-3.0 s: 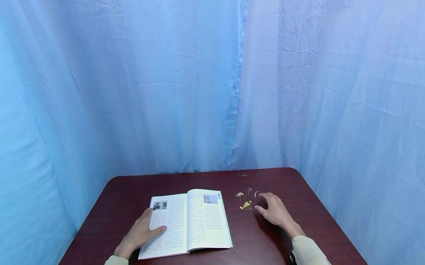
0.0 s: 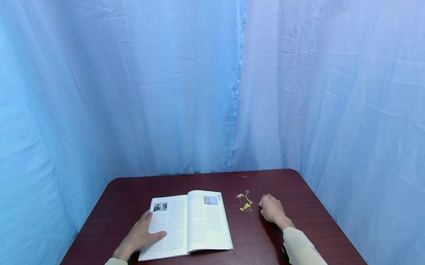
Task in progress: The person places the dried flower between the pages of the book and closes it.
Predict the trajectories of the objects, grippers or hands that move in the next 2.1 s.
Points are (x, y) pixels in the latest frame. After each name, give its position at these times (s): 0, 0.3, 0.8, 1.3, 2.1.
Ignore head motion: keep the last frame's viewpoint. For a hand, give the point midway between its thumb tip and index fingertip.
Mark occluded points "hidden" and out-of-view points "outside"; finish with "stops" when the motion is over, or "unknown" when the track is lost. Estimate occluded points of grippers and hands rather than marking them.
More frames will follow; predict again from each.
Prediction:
thin white dried flower sprig: (250, 202) (252, 201) (256, 194) (252, 196) (222, 194)
right hand: (265, 205) (265, 205) (271, 201) (264, 198) (234, 200)

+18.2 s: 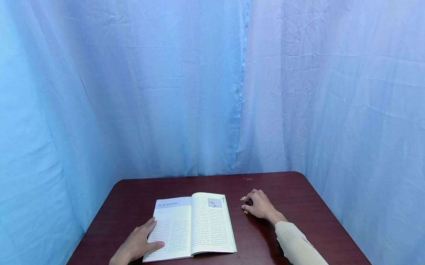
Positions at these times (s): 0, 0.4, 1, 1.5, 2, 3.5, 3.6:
pale yellow dried flower: (243, 199) (243, 199) (243, 199) (242, 198) (239, 200) (230, 196) (226, 197)
right hand: (247, 203) (248, 203) (249, 202) (247, 201) (248, 202) (241, 197) (238, 197)

